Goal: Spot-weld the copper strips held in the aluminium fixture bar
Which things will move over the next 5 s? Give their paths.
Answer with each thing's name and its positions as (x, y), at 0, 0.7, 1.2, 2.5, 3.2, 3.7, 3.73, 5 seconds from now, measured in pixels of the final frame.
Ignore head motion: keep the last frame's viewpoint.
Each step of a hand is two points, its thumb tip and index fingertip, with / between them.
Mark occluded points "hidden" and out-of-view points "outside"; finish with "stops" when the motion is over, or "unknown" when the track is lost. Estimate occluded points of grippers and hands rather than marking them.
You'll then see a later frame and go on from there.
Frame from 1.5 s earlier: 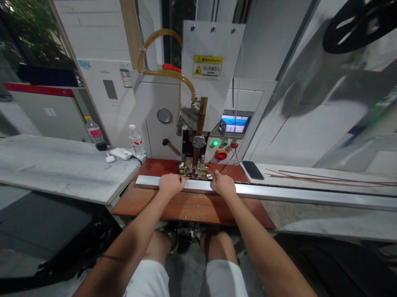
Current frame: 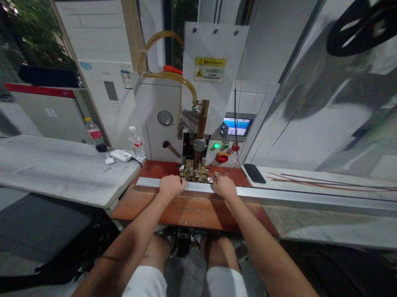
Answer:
left hand: (183, 179)/(178, 183) (183, 177)/(177, 182) (183, 177)/(177, 182) (184, 178)/(178, 182) (185, 177)/(180, 181) (178, 176)/(173, 179) (178, 176)/(173, 180) (175, 176)/(170, 181)
right hand: (213, 177)/(215, 179) (212, 176)/(215, 178) (213, 175)/(215, 177) (204, 175)/(207, 177) stops

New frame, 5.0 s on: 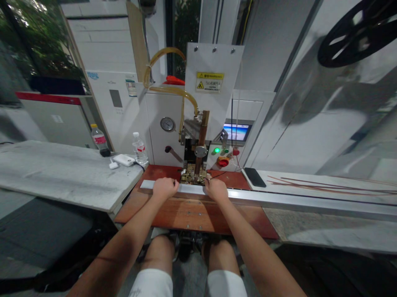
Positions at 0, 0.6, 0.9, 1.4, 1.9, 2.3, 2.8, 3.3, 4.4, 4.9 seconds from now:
right hand: (206, 180)/(208, 180) (206, 180)/(207, 182) (206, 180)/(208, 181) (206, 180)/(207, 181) (208, 177)/(210, 178) (219, 173)/(218, 173) (217, 174)/(220, 176) (216, 178)/(220, 179) (214, 186)/(223, 194) (215, 189)/(224, 194)

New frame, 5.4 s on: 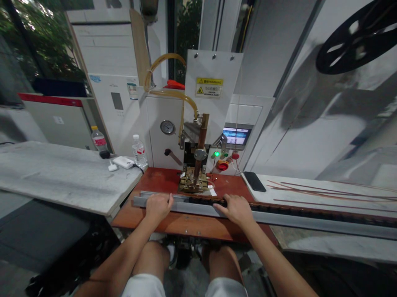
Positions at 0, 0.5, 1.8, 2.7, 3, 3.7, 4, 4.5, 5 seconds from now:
long aluminium fixture bar with copper strips: (263, 214) (263, 218) (269, 217) (270, 214) (271, 214) (267, 211) stops
left hand: (171, 195)/(167, 202) (171, 202)/(167, 207) (172, 201)/(167, 206) (171, 199)/(167, 203) (169, 198)/(167, 199) (170, 200)/(174, 190) (174, 198)/(175, 193) stops

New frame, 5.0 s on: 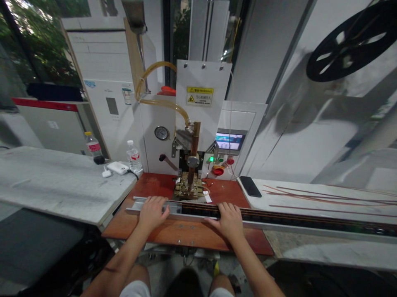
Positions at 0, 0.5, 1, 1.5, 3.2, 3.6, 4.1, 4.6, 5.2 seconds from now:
long aluminium fixture bar with copper strips: (261, 219) (261, 219) (260, 219) (257, 217) (254, 216) stops
right hand: (208, 217)/(218, 210) (208, 217)/(218, 209) (211, 213)/(218, 203) (243, 182)/(253, 183) unknown

